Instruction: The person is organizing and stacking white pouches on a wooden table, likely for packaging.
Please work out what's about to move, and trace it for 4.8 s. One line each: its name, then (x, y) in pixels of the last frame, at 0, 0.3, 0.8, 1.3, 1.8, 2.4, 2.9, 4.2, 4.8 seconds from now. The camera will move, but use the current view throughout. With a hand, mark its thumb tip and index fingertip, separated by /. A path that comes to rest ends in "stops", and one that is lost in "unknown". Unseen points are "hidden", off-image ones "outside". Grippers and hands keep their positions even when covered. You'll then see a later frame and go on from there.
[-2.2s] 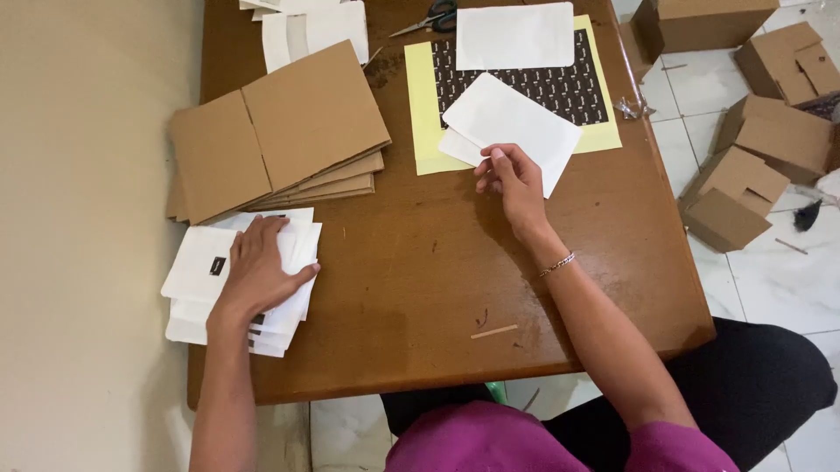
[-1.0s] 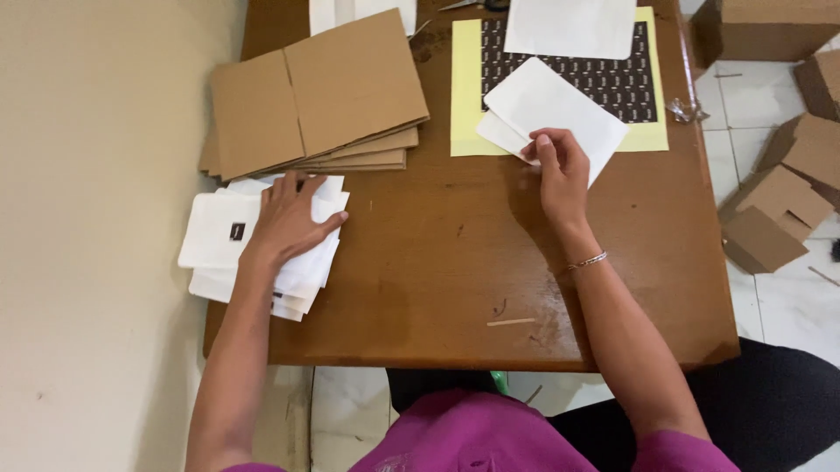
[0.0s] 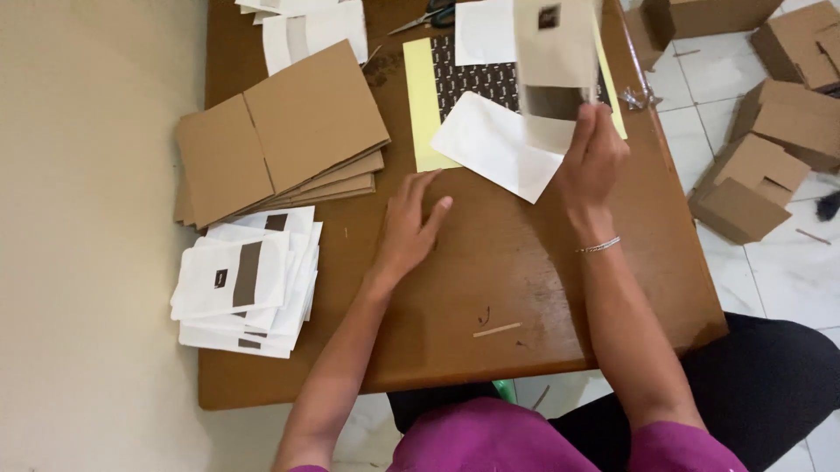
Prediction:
white pouch with window and black label: (558, 68) (421, 148) (436, 167) (440, 173) (442, 181) (439, 174) (440, 182) (450, 238) (448, 240)
left hand: (446, 198)/(441, 168) (421, 186)/(421, 174) (413, 185)/(422, 178) (379, 184)/(372, 158) (388, 187)/(393, 183) (395, 191)/(377, 167) (399, 193)/(374, 163) (417, 194)/(425, 215) (426, 189)/(431, 218)
right hand: (588, 110)/(578, 125) (462, 173)/(453, 171) (446, 190)/(444, 175) (450, 195)/(446, 176) (449, 195)/(448, 176) (446, 195)/(445, 188) (446, 185)/(449, 188) (461, 180)/(469, 202) (450, 182)/(455, 208)

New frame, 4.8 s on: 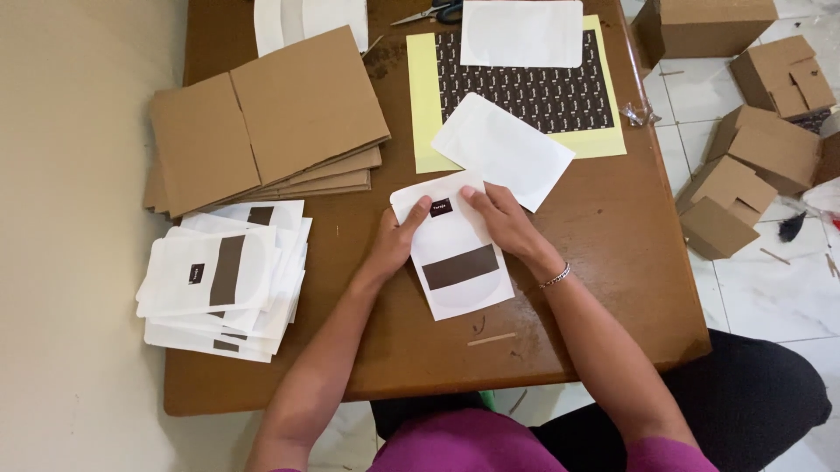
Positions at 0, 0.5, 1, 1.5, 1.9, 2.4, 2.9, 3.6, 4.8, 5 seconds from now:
left hand: (435, 190)/(438, 222) (438, 197)/(444, 223) (440, 198)/(444, 231) (421, 197)/(428, 231) (408, 195)/(420, 221) (410, 189)/(424, 217) (408, 198)/(421, 225) (421, 194)/(431, 222) (409, 200)/(417, 232) (397, 195)/(410, 223)
right hand: (456, 184)/(458, 211) (460, 192)/(470, 208) (447, 198)/(462, 214) (439, 198)/(460, 209) (455, 192)/(470, 214) (469, 184)/(473, 215) (480, 182)/(482, 210) (468, 188)/(480, 209) (452, 194)/(470, 207) (454, 195)/(468, 215)

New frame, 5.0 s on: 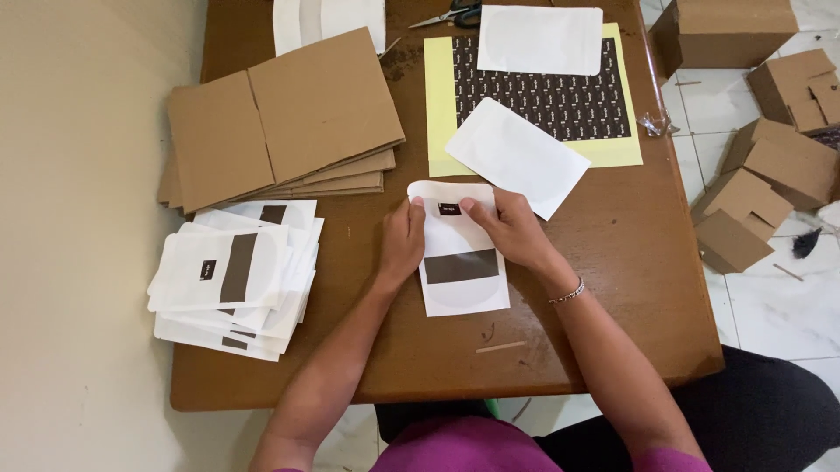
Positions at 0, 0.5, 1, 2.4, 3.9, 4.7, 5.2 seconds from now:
white pouch with window and black label: (457, 246) (460, 246) (462, 247) (462, 253) (474, 241) (441, 167) (475, 140)
left hand: (410, 199)/(421, 227) (423, 200)/(428, 229) (434, 197)/(437, 227) (436, 202)/(447, 235) (445, 206)/(448, 222) (439, 198)/(436, 194) (450, 211)/(437, 189)
right hand: (467, 200)/(480, 221) (483, 191)/(484, 222) (490, 188)/(486, 219) (462, 201)/(470, 222) (494, 179)/(492, 208) (465, 200)/(464, 200) (458, 199)/(459, 194)

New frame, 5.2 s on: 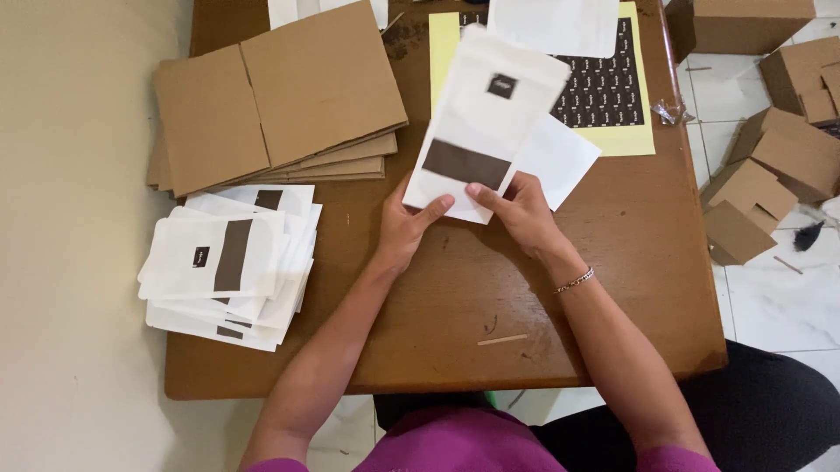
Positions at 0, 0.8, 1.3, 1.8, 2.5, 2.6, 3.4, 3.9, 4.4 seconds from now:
white pouch with window and black label: (484, 126) (455, 219) (453, 193) (459, 218) (449, 249) (450, 252) (456, 176) (448, 162) (455, 158)
left hand: (456, 200)/(442, 177) (420, 179)/(407, 153) (421, 181)/(419, 181) (422, 185)/(430, 187) (445, 192)/(451, 197) (448, 195)/(453, 197) (405, 168)/(368, 134) (385, 163)/(381, 162) (380, 161)/(382, 167)
right hand: (464, 188)/(465, 182) (476, 200)/(470, 190) (513, 159)/(502, 156) (500, 168)/(503, 176) (474, 186)/(485, 186) (474, 185)/(483, 187) (524, 154)/(522, 160) (530, 149)/(524, 158) (535, 145)/(528, 149)

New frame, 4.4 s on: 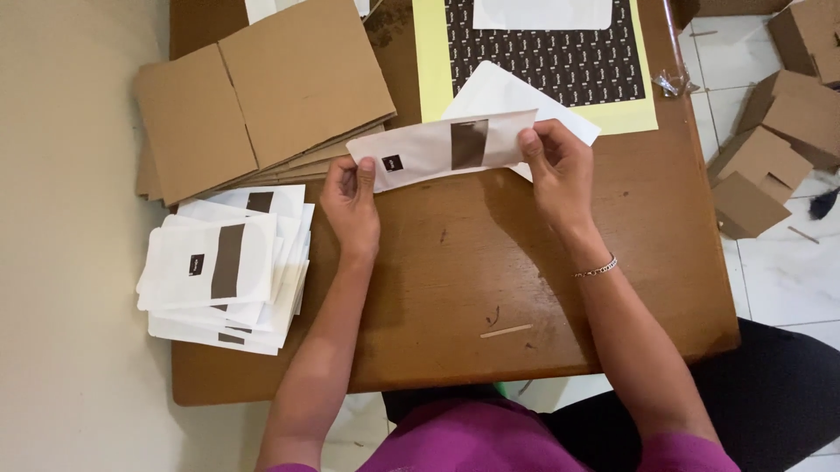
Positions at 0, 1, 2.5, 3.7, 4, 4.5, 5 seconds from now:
white pouch with window and black label: (445, 149) (478, 152) (423, 90) (423, 111) (446, 120) (469, 141) (471, 140)
left hand: (368, 157)/(370, 163) (315, 160)/(330, 145) (424, 179)/(437, 179) (377, 160)/(398, 162) (379, 163)/(400, 169) (391, 174)/(380, 166) (397, 173)/(369, 151)
right hand: (528, 130)/(521, 135) (553, 124)/(551, 130) (494, 151)/(472, 149) (478, 156)/(459, 157) (474, 161)/(478, 152) (524, 128)/(506, 124) (533, 130)/(534, 151)

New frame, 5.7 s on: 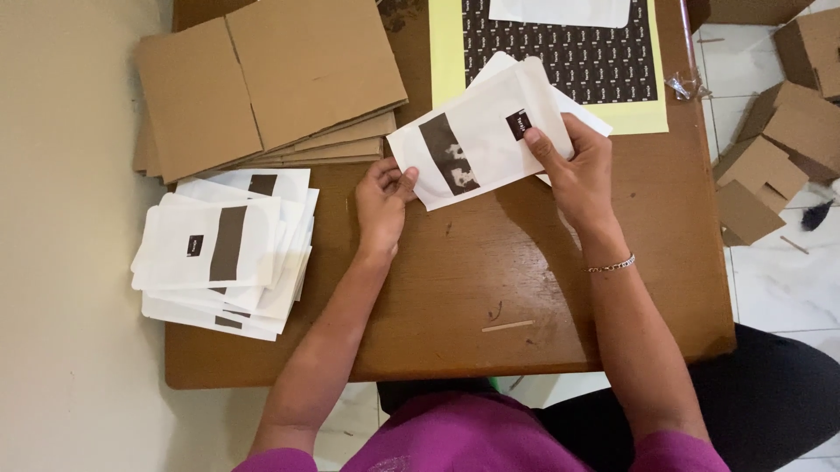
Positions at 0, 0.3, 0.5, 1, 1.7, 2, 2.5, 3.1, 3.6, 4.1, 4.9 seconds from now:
white pouch with window and black label: (478, 138) (482, 133) (484, 134) (484, 133) (489, 134) (489, 113) (482, 162) (483, 172) (491, 171) (431, 113) (468, 161)
left hand: (413, 169)/(402, 161) (415, 164)/(412, 164) (419, 165)/(417, 162) (417, 165)/(418, 156) (423, 168)/(423, 153) (431, 173)/(433, 152) (382, 161)/(370, 145) (387, 162)/(381, 148) (441, 178)/(437, 163) (423, 168)/(419, 164) (405, 154)/(392, 129)
right hand: (533, 132)/(534, 133) (546, 124)/(547, 123) (559, 121)/(554, 122) (565, 119)/(558, 122) (560, 108)/(563, 104) (533, 74)/(545, 77) (496, 125)/(503, 115) (501, 143)/(499, 138) (595, 151)/(572, 70) (489, 184)/(488, 180) (549, 139)/(541, 139)

